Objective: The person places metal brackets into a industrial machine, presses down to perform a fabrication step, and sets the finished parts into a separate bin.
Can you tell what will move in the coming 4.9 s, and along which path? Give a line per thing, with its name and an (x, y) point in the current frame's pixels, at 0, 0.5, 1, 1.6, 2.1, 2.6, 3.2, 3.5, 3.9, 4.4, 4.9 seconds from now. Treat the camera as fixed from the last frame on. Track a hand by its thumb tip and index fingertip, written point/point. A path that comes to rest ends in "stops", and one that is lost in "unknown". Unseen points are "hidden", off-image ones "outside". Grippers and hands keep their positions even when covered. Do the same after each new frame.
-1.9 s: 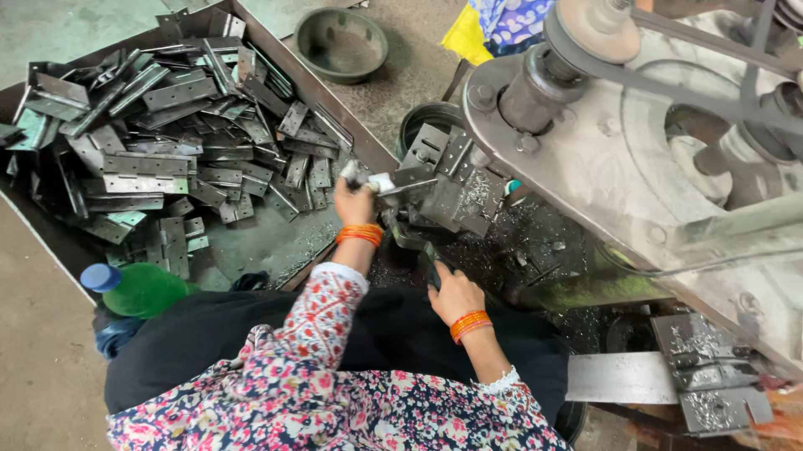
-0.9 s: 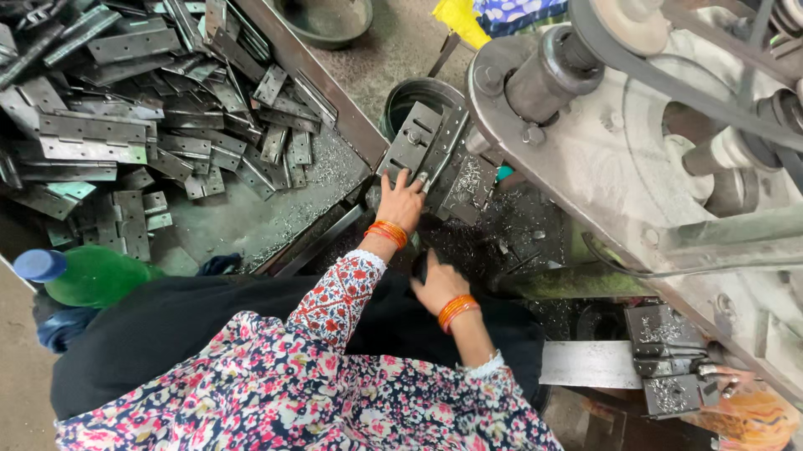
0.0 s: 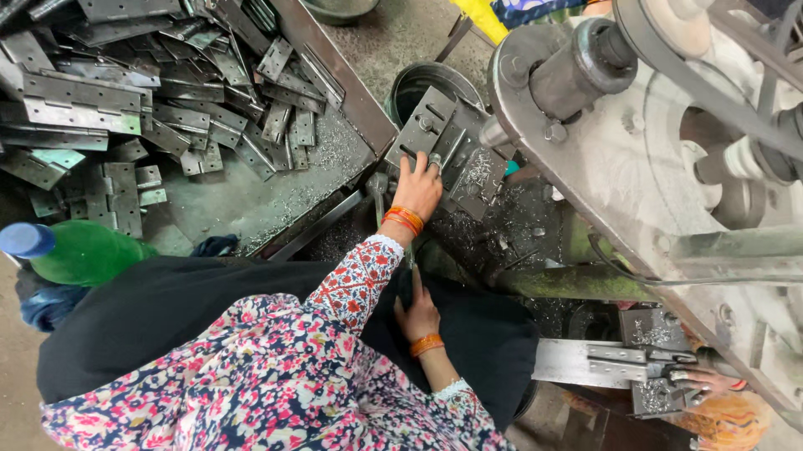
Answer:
steel hinge bracket: (453, 153) (460, 144) (466, 143) (478, 134) (460, 146) (444, 185) (457, 209) (457, 195) (447, 178) (450, 171) (452, 166)
metal lever with black handle: (406, 273) (422, 253) (416, 270) (411, 275) (422, 258) (429, 264) (436, 269) (436, 269) (436, 269) (421, 269) (420, 266)
left hand: (435, 188)/(432, 180) (444, 175)/(441, 172) (443, 180)/(440, 175) (451, 167)/(449, 159) (438, 187)/(436, 175) (419, 215)/(421, 202) (428, 192)/(431, 181) (421, 177)/(417, 153) (429, 215)/(430, 197) (431, 197)/(430, 191) (434, 194)/(432, 185)
right hand: (395, 300)/(418, 263) (419, 274)/(435, 249) (406, 298)/(430, 255) (401, 307)/(420, 267) (416, 285)/(432, 250) (417, 285)/(434, 248) (475, 228)/(484, 210) (479, 218)/(486, 202) (442, 229)/(448, 200) (408, 298)/(431, 259) (409, 295)/(433, 256)

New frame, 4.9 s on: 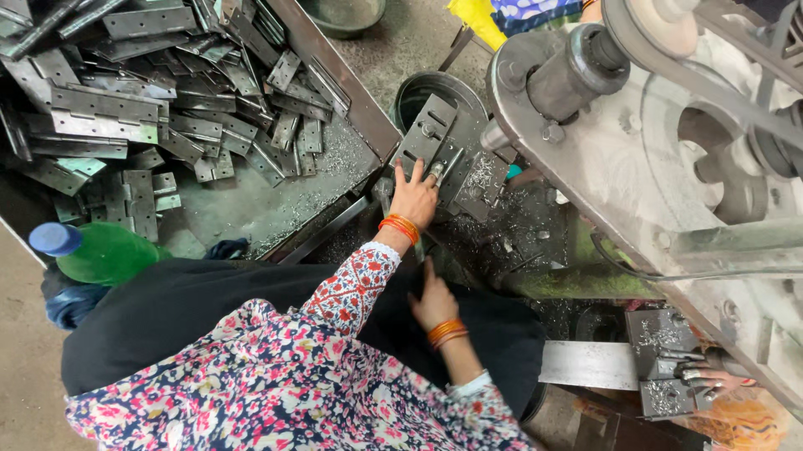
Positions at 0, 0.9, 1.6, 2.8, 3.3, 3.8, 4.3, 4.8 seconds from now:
steel hinge bracket: (449, 168) (446, 152) (462, 143) hidden hidden hidden hidden hidden
steel hinge bracket: (215, 165) (215, 165) (215, 165) (215, 165) (215, 165) (215, 155) (244, 156) (375, 171)
metal lever with black handle: (419, 264) (404, 274) (409, 277) (419, 267) (414, 239) (418, 232) (427, 241) (441, 240)
left hand: (432, 195)/(430, 187) (434, 187)/(432, 178) (447, 177)/(444, 171) (417, 177)/(421, 153) (258, 178)/(247, 166) (242, 165)/(237, 159) (278, 192)/(254, 174) (360, 187)/(340, 161)
right hand: (410, 295)/(433, 256) (397, 299)/(416, 261) (401, 307)/(410, 273) (414, 300)/(423, 267) (425, 273)/(433, 251) stops

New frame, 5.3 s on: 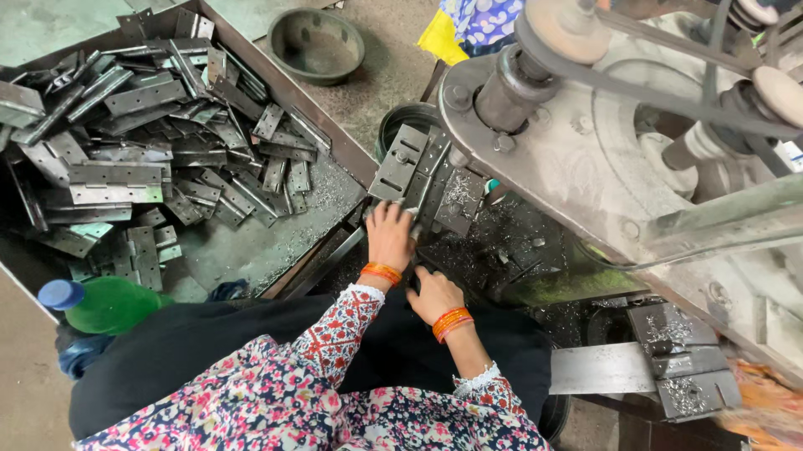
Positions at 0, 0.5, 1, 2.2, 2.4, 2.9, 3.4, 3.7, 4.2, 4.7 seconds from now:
steel hinge bracket: (429, 179) (428, 164) (424, 160) (424, 163) (423, 160) (424, 163) (425, 165) (427, 155) (427, 172) (430, 166)
metal lever with black handle: (414, 268) (407, 262) (399, 279) (397, 283) (395, 283) (397, 282) (397, 276) (392, 282) (398, 270) (391, 290)
left hand: (410, 237)/(411, 214) (410, 219)/(411, 214) (412, 216)/(412, 210) (413, 220)/(411, 215) (414, 222)/(410, 217) (413, 222)/(409, 215) (409, 221)/(409, 212) (417, 209)/(414, 202) (421, 204)/(420, 200) (425, 198)/(424, 194)
right hand: (407, 292)/(417, 270) (406, 301)/(416, 273) (403, 313)/(409, 285) (400, 318)/(404, 294) (399, 319)/(403, 294) (402, 313)/(408, 288) (406, 309)/(415, 284) (399, 316)/(406, 293) (408, 301)/(417, 280) (395, 327)/(399, 308)

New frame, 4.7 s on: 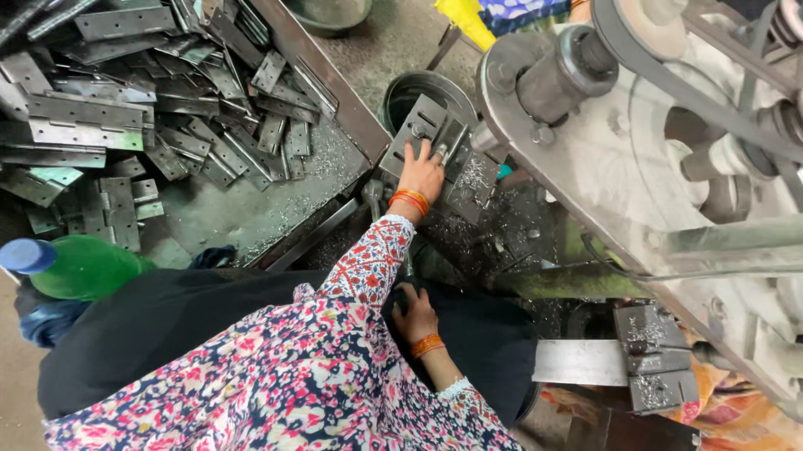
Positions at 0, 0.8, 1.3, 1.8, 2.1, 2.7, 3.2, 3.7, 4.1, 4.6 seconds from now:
steel hinge bracket: (453, 144) (467, 128) (448, 150) (433, 184) (445, 202) (465, 198) (444, 179) (443, 174) (448, 174) (446, 156)
metal lever with black handle: (404, 277) (415, 266) (430, 262) (442, 272) (451, 259) (450, 274) (450, 274) (425, 259) (419, 266) (413, 270)
left hand: (438, 176)/(436, 172) (451, 159)/(447, 155) (430, 185)/(427, 175) (413, 217)/(415, 203) (423, 214)/(427, 198) (431, 180)/(434, 168) (423, 217)/(426, 195) (423, 202)/(424, 193) (427, 199)/(427, 189) (430, 189)/(427, 181)
right hand: (395, 308)/(400, 289) (397, 301)/(409, 282) (412, 286)/(421, 265) (411, 288)/(419, 267) (422, 273)/(441, 245) (492, 219)/(503, 206) (434, 222)/(437, 199) (410, 299)/(424, 263) (403, 306)/(412, 271) (400, 307)/(406, 280)

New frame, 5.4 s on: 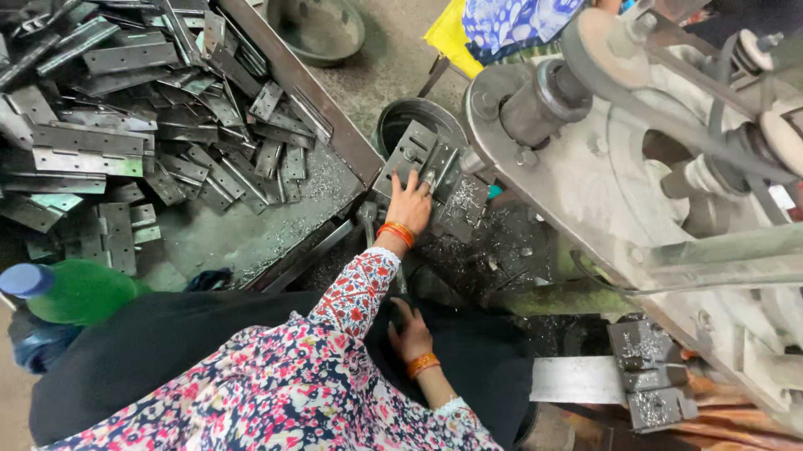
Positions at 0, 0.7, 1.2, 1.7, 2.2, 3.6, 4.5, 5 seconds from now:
steel hinge bracket: (443, 169) (439, 153) hidden hidden hidden hidden hidden hidden
steel hinge bracket: (215, 179) (215, 179) (215, 179) (215, 179) (217, 183) (346, 168) (431, 168) (431, 161)
metal lever with black handle: (400, 287) (392, 285) (391, 273) (376, 264) (378, 260) (417, 264) (415, 262) (396, 279)
left hand: (424, 198)/(421, 191) (426, 186)/(423, 180) (345, 184)/(343, 164) (225, 198)/(193, 196) (236, 198)/(198, 199) (352, 201)/(319, 178) (396, 221)/(399, 213) (399, 214)/(405, 206)
right hand: (387, 326)/(392, 297) (386, 318)/(391, 294) (403, 308)/(410, 282) (403, 300)/(409, 280) (405, 297)/(411, 278) (399, 289)/(407, 270) (397, 291)/(407, 268) (381, 322)/(386, 296)

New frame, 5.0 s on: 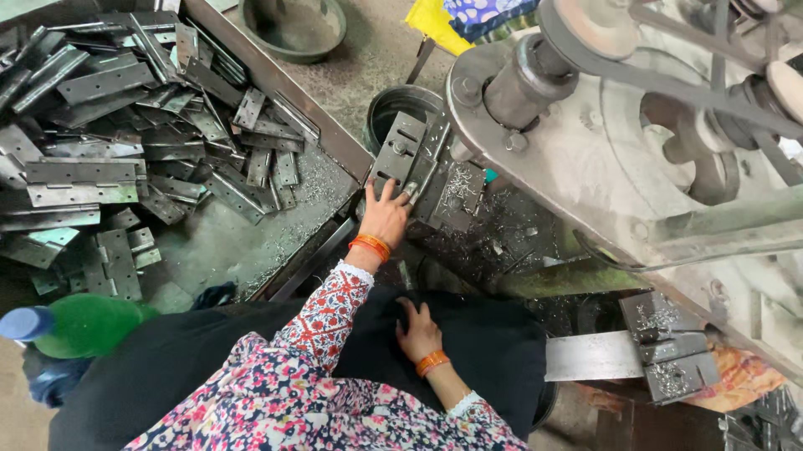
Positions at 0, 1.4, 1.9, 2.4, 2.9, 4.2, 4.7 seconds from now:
steel hinge bracket: (429, 160) (431, 163) (435, 155) (439, 147) (444, 144) (428, 197) (437, 229)
metal lever with black handle: (405, 283) (411, 282) (417, 270) (413, 281) (411, 282) (413, 275) (422, 280)
left hand: (404, 216)/(409, 207) (420, 199)/(418, 193) (424, 192)/(421, 186) (427, 179)/(424, 169) (430, 177)/(427, 169) (408, 227)/(410, 214) (403, 213)/(398, 203)
right hand: (398, 325)/(400, 299) (405, 316)/(409, 295) (413, 299)/(422, 278) (405, 318)/(409, 295) (403, 318)/(408, 295) (407, 308)/(418, 280) (445, 246)/(461, 217)

